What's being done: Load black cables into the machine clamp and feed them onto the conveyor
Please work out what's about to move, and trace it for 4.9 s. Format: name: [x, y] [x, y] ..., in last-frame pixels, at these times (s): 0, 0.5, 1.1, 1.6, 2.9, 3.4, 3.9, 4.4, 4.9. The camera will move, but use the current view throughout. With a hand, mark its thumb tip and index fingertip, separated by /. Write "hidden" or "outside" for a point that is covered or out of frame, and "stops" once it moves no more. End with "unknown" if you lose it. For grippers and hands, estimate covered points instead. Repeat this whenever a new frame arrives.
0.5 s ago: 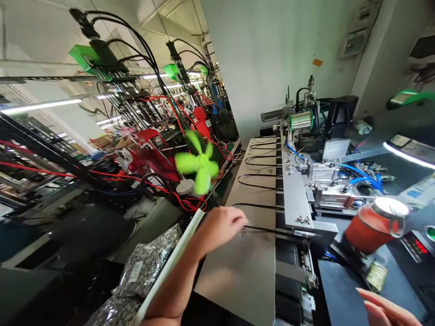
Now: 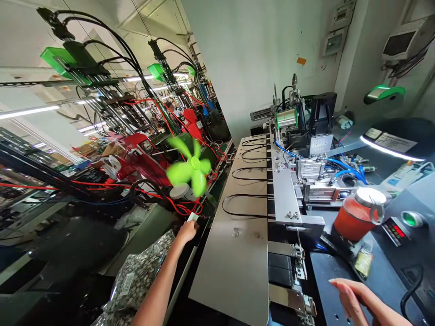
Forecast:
black cable: hidden [200, 217] [238, 256] [224, 252] [214, 244] stops
left hand: [202, 228]/[200, 226] [204, 201]/[204, 206] [307, 265]/[316, 267] [307, 263]/[311, 271] [292, 247]/[292, 260] [293, 246]/[291, 259] [291, 251]/[302, 253] [283, 247]/[287, 250] [283, 247]/[283, 251]

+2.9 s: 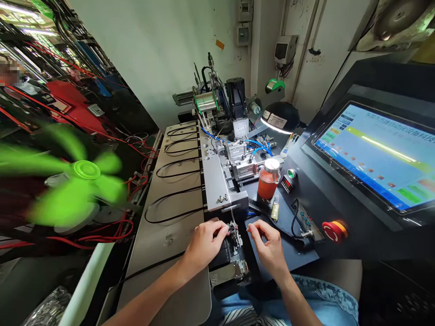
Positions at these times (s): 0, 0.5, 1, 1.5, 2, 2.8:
left hand: [227, 226]/[229, 238] [228, 225]/[228, 237] [226, 232]/[235, 228] [220, 230]/[224, 231] stops
right hand: [251, 225]/[249, 237] [242, 221]/[244, 234] [238, 220]/[241, 233] [245, 226]/[238, 226] [245, 234]/[237, 234] [246, 232]/[238, 230]

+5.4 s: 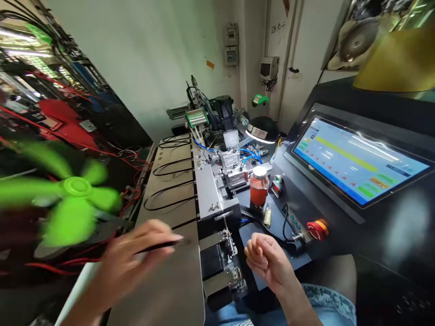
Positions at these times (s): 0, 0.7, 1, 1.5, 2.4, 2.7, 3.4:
black cable: [146, 248] [114, 253] [135, 268] [131, 266] [131, 266] [127, 266] [118, 259]
left hand: [176, 246]/[182, 236] [227, 252]/[227, 259] [227, 244]/[228, 252] [220, 235]/[222, 246] [221, 233]/[221, 243] [219, 238]/[227, 233] [222, 243]/[229, 237]
right hand: [258, 237]/[262, 257] [233, 255]/[237, 264] [233, 244]/[234, 253] [241, 234]/[242, 246] [229, 228]/[233, 240] stops

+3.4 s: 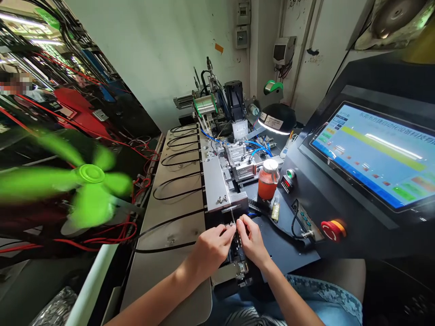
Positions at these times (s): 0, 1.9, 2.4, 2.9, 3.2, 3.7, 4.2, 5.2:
black cable: [128, 247] [147, 220] stops
black cable: hidden [119, 246] [135, 278] [139, 262] [133, 283] [133, 280] stops
left hand: [230, 236]/[236, 230] [113, 222]/[118, 224] [237, 237]/[240, 242] [233, 245]/[235, 253] [235, 238]/[238, 243] [227, 226]/[229, 237] [228, 225]/[229, 235] [227, 232]/[235, 229]

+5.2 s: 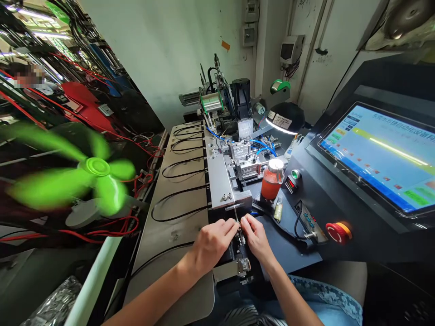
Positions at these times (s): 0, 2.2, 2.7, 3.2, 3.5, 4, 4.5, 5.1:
black cable: [137, 270] [145, 223] [150, 246] [153, 253] [151, 252] [148, 249] [149, 248] [142, 245]
left hand: [231, 229]/[238, 227] [177, 228]/[187, 223] [238, 238]/[240, 243] [239, 238]/[241, 244] [235, 232]/[237, 240] [230, 226]/[231, 236] [230, 224]/[232, 234] [229, 231]/[238, 226]
right hand: [244, 219]/[246, 231] [253, 235]/[251, 249] [247, 238]/[247, 247] [247, 238]/[244, 246] [246, 235]/[245, 245] [251, 230]/[252, 241] [242, 219]/[245, 232] [241, 219]/[245, 232]

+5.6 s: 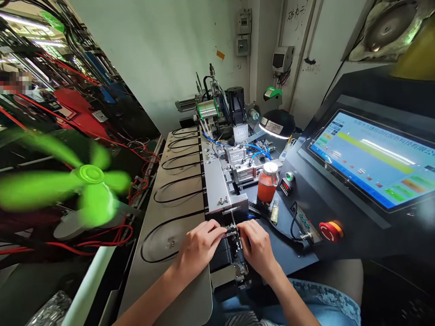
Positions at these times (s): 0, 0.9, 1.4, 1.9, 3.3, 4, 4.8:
black cable: [141, 252] [149, 219] stops
black cable: hidden hidden hidden [118, 250] [142, 294] [141, 286] [141, 279]
right hand: [244, 232]/[237, 232] [256, 243]/[252, 232] unknown

